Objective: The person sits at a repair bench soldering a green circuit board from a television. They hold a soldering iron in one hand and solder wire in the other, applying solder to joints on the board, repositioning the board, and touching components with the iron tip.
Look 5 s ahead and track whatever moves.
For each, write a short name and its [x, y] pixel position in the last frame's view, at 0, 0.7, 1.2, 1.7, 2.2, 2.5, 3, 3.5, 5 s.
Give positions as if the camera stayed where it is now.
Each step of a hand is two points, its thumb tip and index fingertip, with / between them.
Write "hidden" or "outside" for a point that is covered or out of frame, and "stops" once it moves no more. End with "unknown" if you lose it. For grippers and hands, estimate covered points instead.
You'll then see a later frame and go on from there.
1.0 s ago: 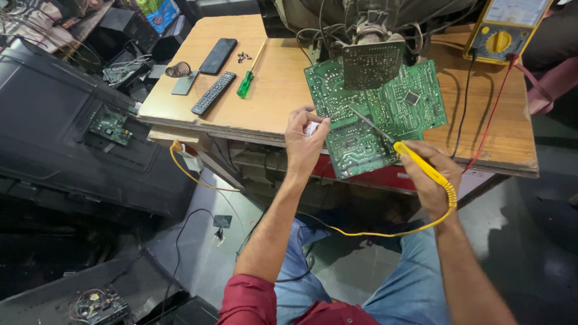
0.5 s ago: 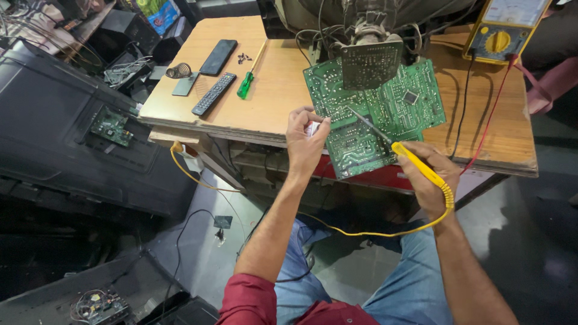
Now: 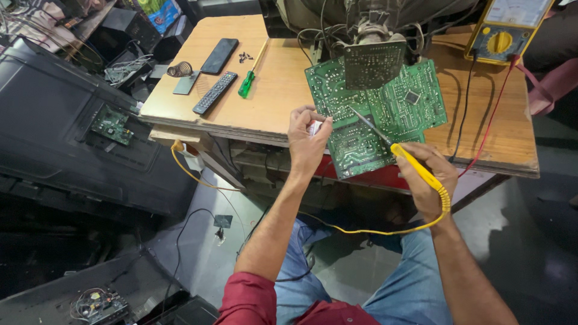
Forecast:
yellow soldering iron: [400, 152] [400, 152] [401, 152] [398, 153] [402, 152] [401, 151] [400, 152] [388, 150] [396, 150]
right hand: [402, 159]/[403, 147] [401, 159]/[402, 147] [403, 159]/[403, 147] [399, 160]/[401, 149] [404, 158]/[404, 147] [403, 158]/[404, 147] [402, 158]/[405, 146] [388, 161]/[387, 143] [398, 156]/[401, 142]

